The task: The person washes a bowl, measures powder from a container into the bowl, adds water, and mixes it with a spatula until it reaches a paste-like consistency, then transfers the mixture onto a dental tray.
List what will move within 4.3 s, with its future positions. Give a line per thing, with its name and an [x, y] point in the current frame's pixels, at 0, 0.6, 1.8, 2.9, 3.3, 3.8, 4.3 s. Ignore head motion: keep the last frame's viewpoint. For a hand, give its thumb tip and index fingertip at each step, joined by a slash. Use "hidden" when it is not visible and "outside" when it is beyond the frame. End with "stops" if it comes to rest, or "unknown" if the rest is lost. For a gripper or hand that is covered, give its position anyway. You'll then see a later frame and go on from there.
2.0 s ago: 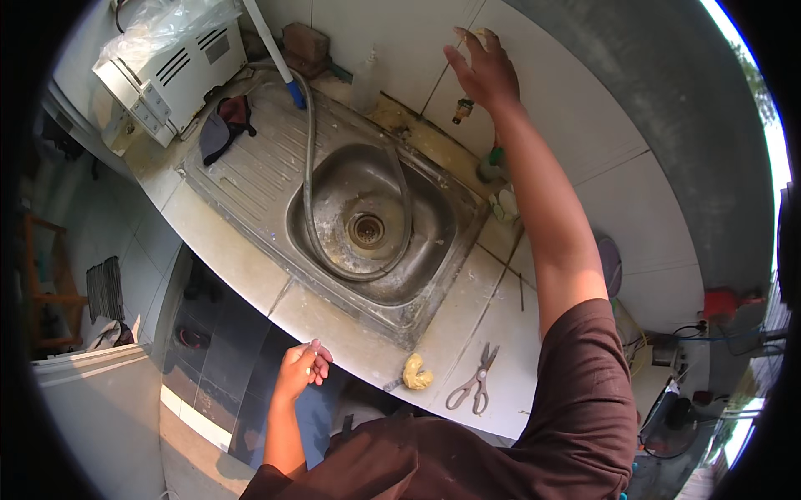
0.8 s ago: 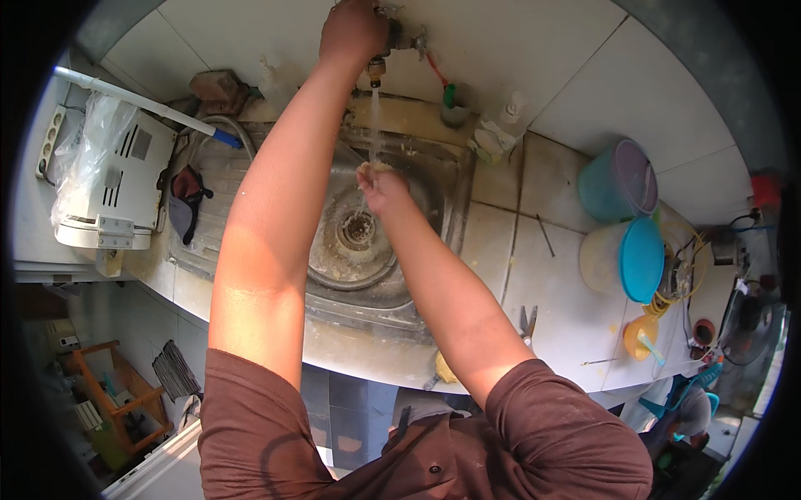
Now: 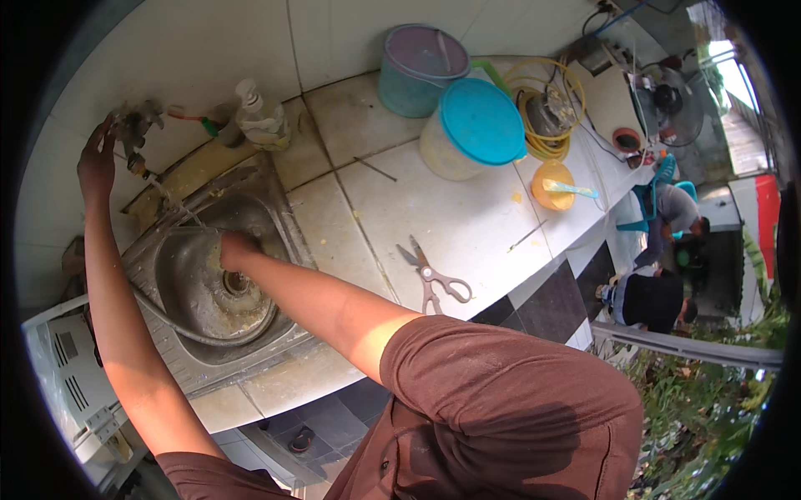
orange plastic bowl: [552, 186] [552, 186] [269, 227] [258, 234] [244, 232] [256, 259] [256, 259]
light blue spatula: [567, 189] [567, 189] [274, 212] [252, 223] [246, 231] [225, 252] [225, 252]
metal tap handle: [121, 121] [130, 108] stops
left hand: [119, 112]/[120, 97] [129, 241]/[119, 224] [225, 237]/[240, 231] [226, 232]/[235, 223] [224, 222]/[232, 216] [226, 230]/[217, 215] [241, 196]/[245, 185]
right hand: [230, 239]/[229, 231] [568, 217]/[562, 222] [213, 181]/[223, 155] [233, 206]/[233, 203] [235, 242]/[237, 239] [239, 237]/[240, 228] [208, 219]/[214, 219]

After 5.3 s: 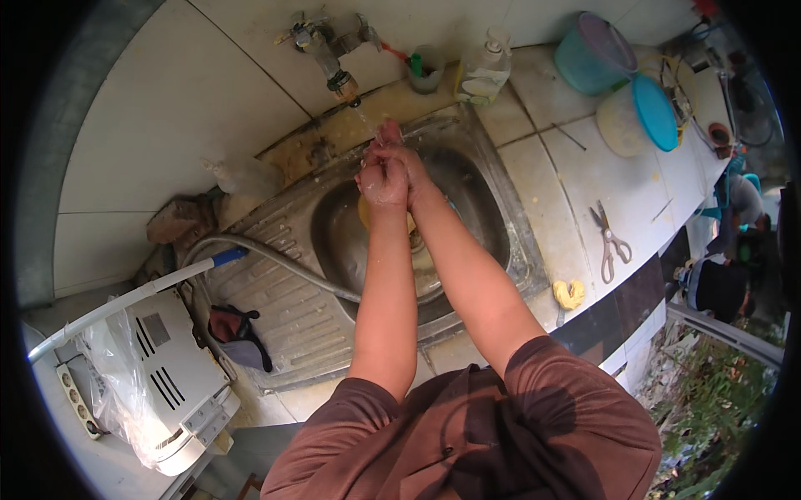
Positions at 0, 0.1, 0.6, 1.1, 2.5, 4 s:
orange plastic bowl: [374, 212] [374, 212] [387, 207] [402, 218] [385, 221] [395, 200]
light blue spatula: [451, 212] [451, 212] [451, 212] [420, 183] hidden [428, 239]
left hand: [375, 137]/[390, 122] [385, 135]/[398, 123] [369, 184]/[365, 180] [387, 196]/[385, 187] [360, 204]/[375, 206] [368, 193]/[385, 193]
right hand: [396, 134]/[385, 129] [392, 118]/[393, 120] [389, 197]/[396, 197] [395, 227]/[397, 220] [372, 232]/[371, 229] [404, 212]/[401, 213]

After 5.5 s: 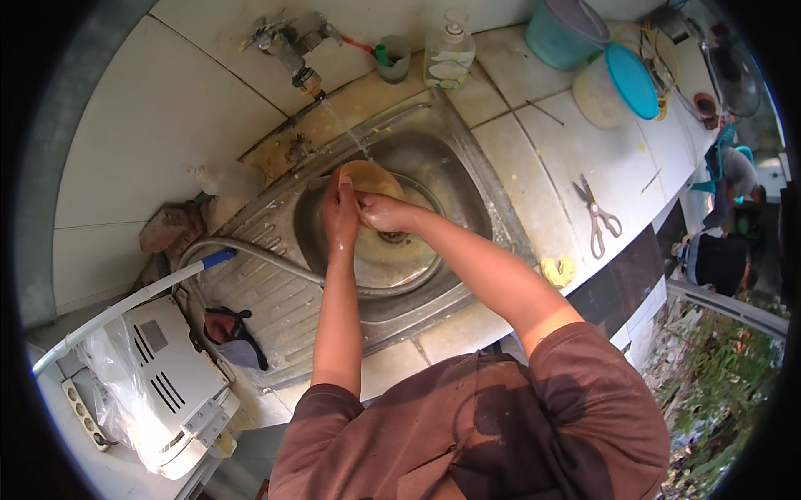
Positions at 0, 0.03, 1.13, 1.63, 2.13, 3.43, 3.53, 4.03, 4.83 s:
orange plastic bowl: [369, 189] [370, 190] [347, 214] [347, 214] [377, 198] [365, 209] stops
light blue spatula: hidden hidden [390, 201] [374, 148] [431, 189] [431, 189] [431, 189] [413, 172] [428, 182]
left hand: [347, 181]/[343, 169] [347, 182]/[343, 171] [378, 176]/[374, 175] [375, 174]/[381, 171] [369, 219]/[356, 193] [329, 230]/[324, 209] [323, 232]/[316, 212] [252, 117]/[243, 101] [271, 105]/[265, 102]
right hand: [349, 209]/[340, 206] [351, 211]/[341, 208] [389, 197]/[384, 205] [375, 157]/[368, 161] [384, 199]/[382, 186] [437, 127]/[435, 121] [490, 128]/[499, 112] [406, 192]/[399, 177] [349, 131]/[349, 131]

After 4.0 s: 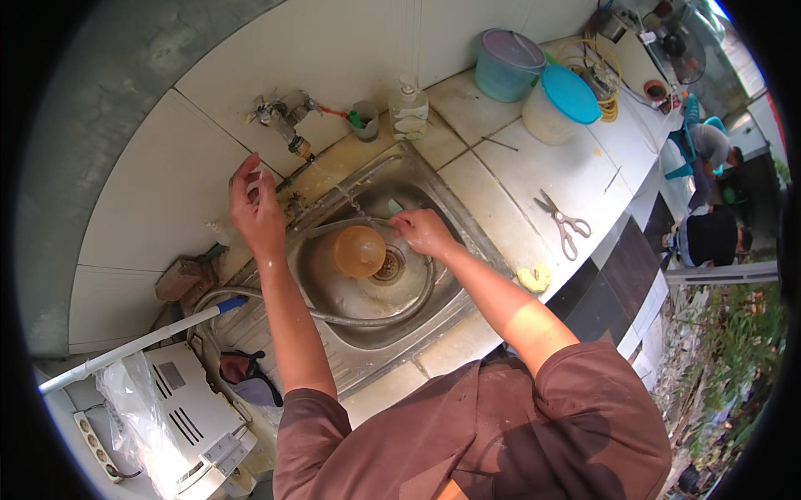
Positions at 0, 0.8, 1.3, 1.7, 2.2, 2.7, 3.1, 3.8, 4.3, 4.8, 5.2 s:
light blue spatula: [399, 212] [412, 221] [420, 226] stops
metal tap handle: [263, 110] [263, 110] [271, 105] [279, 102] [279, 102] [279, 102] [279, 102] [274, 102] [282, 106] stops
small yellow paste lump: hidden hidden hidden hidden [589, 111] [619, 101] [594, 133] [385, 231] [370, 219] hidden hidden
left hand: [267, 169]/[258, 156] [278, 161]/[272, 159] [267, 111]/[272, 95] [441, 120]/[448, 96] [584, 124]/[588, 109] [579, 127]/[578, 115] [536, 147]/[530, 131] [278, 100]/[271, 97] [283, 88]/[272, 89] [283, 93]/[275, 94] [276, 99]/[270, 98]
right hand: [395, 230]/[388, 219] [343, 182]/[343, 182] [537, 193]/[530, 188] [605, 146]/[600, 142] [601, 126]/[588, 116] [631, 118]/[620, 101] [619, 150]/[593, 117] [389, 228]/[383, 216] [381, 222]/[376, 215] [379, 241]/[377, 235] [354, 260]/[355, 249]

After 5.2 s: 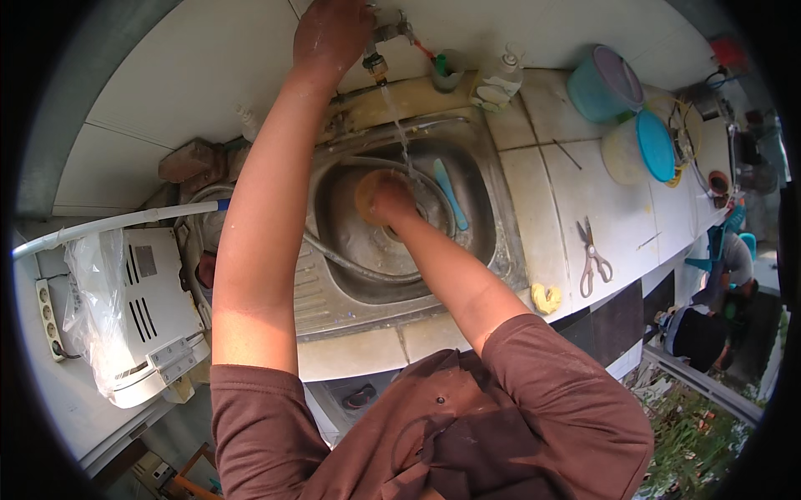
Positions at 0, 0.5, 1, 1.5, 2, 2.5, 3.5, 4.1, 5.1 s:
orange plastic bowl: [378, 196] [383, 190] [426, 188] [528, 158] [562, 170] stops
round turquoise lid: [656, 146] [656, 146] [656, 146] [656, 146] [648, 145] [628, 176] [681, 161] [640, 176] [636, 177]
translucent powder container: [628, 151] [628, 151] [628, 151] [628, 151] [628, 151] [624, 188] [612, 186] [618, 164] [572, 195]
pink measuring scoop: hidden hidden hidden hidden hidden hidden [618, 200] [631, 170] [617, 201]
left hand: [364, 8]/[357, 5] [348, 14]/[354, 6] [336, 166]/[328, 149] [562, 144]/[566, 120] [620, 188]/[604, 157] [636, 209]/[623, 181] [609, 190]/[593, 162] [623, 218]/[618, 176] [607, 258]/[565, 168]
right hand: [373, 203]/[379, 192] [406, 196]/[405, 192] [455, 182]/[434, 159] [547, 168]/[539, 164] [664, 152]/[666, 147] [649, 157]/[645, 134] [713, 173]/[713, 166] [658, 194]/[660, 171] [709, 182]/[707, 172]

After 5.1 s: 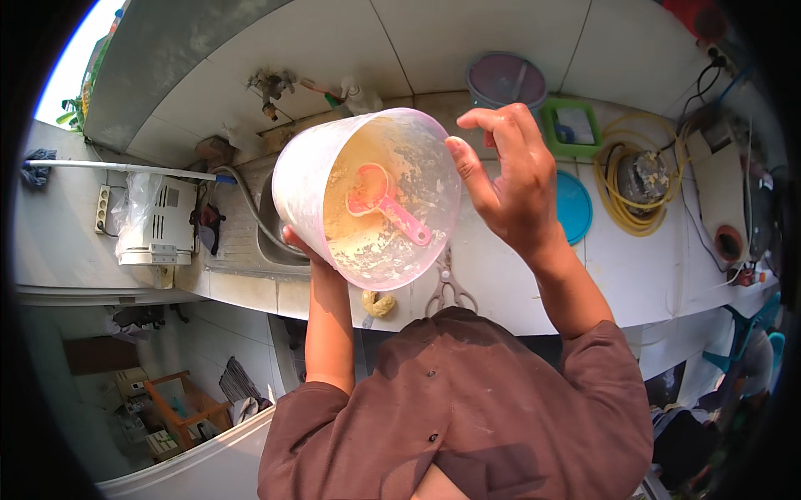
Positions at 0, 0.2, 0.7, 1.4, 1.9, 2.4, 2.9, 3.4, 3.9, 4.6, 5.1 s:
translucent powder container: [367, 197] [351, 185] [346, 188] [341, 208] [302, 226] [302, 208] [336, 183] [330, 193] [303, 214] [327, 209] [339, 205]
pink measuring scoop: [380, 200] [369, 182] [363, 159] [367, 193] [399, 175] [380, 155] [347, 188] [361, 186] [396, 172] [344, 182] hidden
left hand: [279, 226]/[322, 169] [269, 228]/[311, 166] [273, 235]/[302, 182] [288, 253]/[307, 213] [259, 275]/[275, 235] [249, 249]/[268, 210] [277, 214]/[299, 181] [279, 229]/[298, 197] [258, 256]/[278, 220] [272, 244]/[293, 208] [287, 236]/[305, 204]
right hand: [451, 157]/[460, 143] [410, 206]/[426, 200] [410, 185]/[405, 176] [405, 188]/[395, 195] [437, 190]/[422, 182] [424, 174]/[409, 163] [368, 201]/[363, 197] [397, 183]/[386, 190] [437, 189]/[417, 179] [393, 195]/[373, 183] [359, 221]/[354, 221]

